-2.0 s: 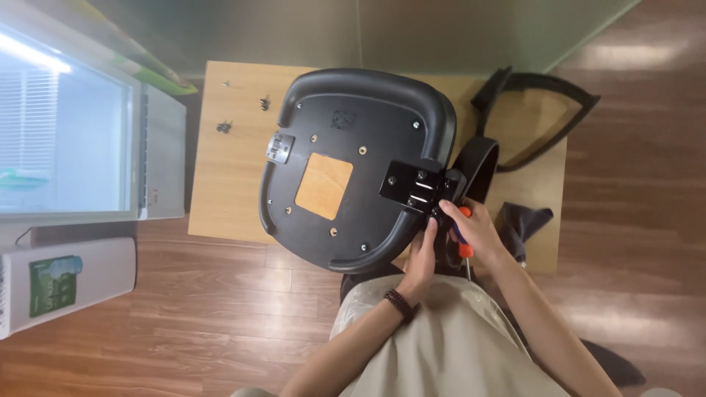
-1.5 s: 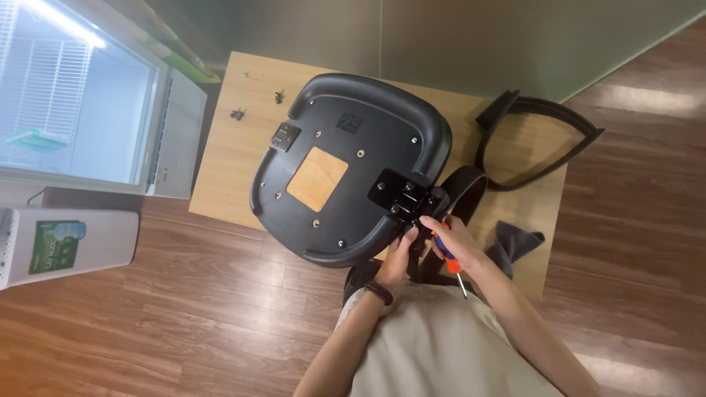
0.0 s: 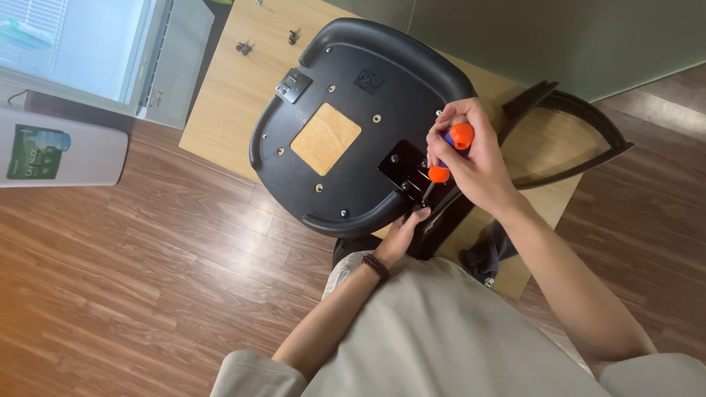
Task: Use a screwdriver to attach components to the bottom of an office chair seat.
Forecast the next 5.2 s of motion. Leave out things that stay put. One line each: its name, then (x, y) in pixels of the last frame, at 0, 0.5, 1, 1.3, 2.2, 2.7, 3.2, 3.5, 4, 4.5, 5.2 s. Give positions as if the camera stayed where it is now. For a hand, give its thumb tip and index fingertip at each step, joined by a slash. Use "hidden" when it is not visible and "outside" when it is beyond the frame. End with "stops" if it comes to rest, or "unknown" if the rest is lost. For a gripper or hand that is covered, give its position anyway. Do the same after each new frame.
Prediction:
orange and blue screwdriver: (445, 162) (446, 178) (441, 169) (422, 168) (414, 178) (414, 176) (416, 173) (473, 154) (504, 108) (502, 100) (510, 141)
left hand: (425, 210)/(428, 207) (423, 209)/(426, 204) (400, 191)/(438, 204) (410, 189)/(427, 193) (410, 192)/(417, 195) (412, 193)/(418, 197) (411, 192)/(422, 201) (410, 193)/(422, 199) (439, 234)/(441, 213) (439, 228)/(437, 220) (403, 243)/(391, 217)
right hand: (431, 139)/(442, 121) (433, 161)/(443, 144) (425, 149)/(437, 137) (404, 162)/(429, 136) (401, 187)/(403, 152) (411, 171)/(389, 139) (414, 169)/(390, 143) (443, 155)/(445, 133) (443, 89)/(467, 77) (446, 108)/(457, 97) (450, 124)/(474, 124)

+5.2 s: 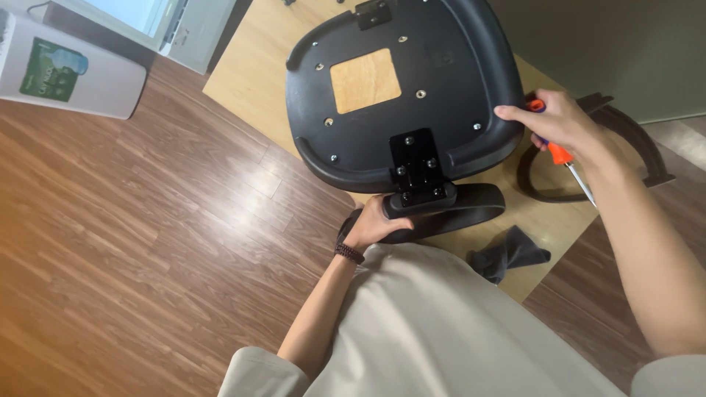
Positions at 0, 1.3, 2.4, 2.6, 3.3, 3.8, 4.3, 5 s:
orange and blue screwdriver: (555, 147) (447, 154) (427, 160) (429, 157) (429, 150) (427, 143) (415, 135) (424, 136)
left hand: (416, 223)/(409, 195) (413, 207)/(411, 203) (408, 206)/(409, 200) (408, 204)/(406, 198) (405, 196)/(406, 195) (401, 185)/(401, 194) (420, 198)/(411, 184) (426, 203)/(414, 184)
right hand: (499, 113)/(521, 121) (451, 128)/(455, 107) (428, 150)/(421, 103) (414, 146)/(413, 107) (417, 132)/(425, 93) (412, 129)/(420, 89) (393, 130)/(397, 86) (401, 129)/(412, 86)

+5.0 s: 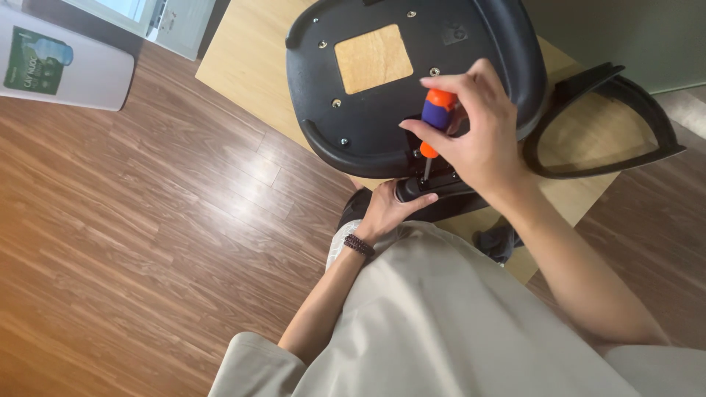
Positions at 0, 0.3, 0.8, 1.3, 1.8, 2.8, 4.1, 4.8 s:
orange and blue screwdriver: (432, 135) (432, 139) (434, 150) (439, 156) (442, 160) (419, 164) (428, 139) (443, 125)
left hand: (433, 199)/(420, 178) (434, 199)/(420, 177) (432, 201)/(417, 178) (432, 201)/(417, 178) (420, 205)/(410, 172) (413, 213)/(405, 184) (412, 199)/(403, 193) (412, 204)/(402, 196)
right hand: (408, 128)/(419, 81) (429, 130)/(420, 86) (420, 142)/(429, 109) (433, 153)/(439, 114) (463, 154)/(456, 128) (429, 147)/(425, 107) (444, 117)/(439, 75) (473, 84)/(462, 55)

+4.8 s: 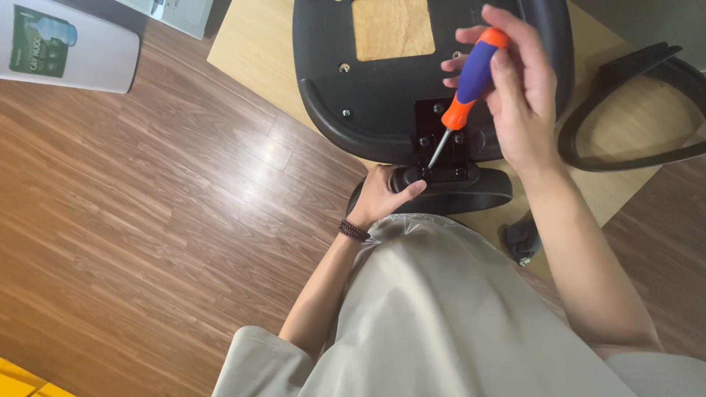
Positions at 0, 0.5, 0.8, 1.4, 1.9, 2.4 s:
orange and blue screwdriver: (464, 97) (501, 175) (498, 175) (484, 146) (533, 99) (592, 119)
right hand: (500, 51)/(490, 20) (415, 167)/(448, 167) (421, 173)/(440, 167) (433, 180)/(431, 163) (510, 109)/(509, 95) (598, 66)/(593, 60)

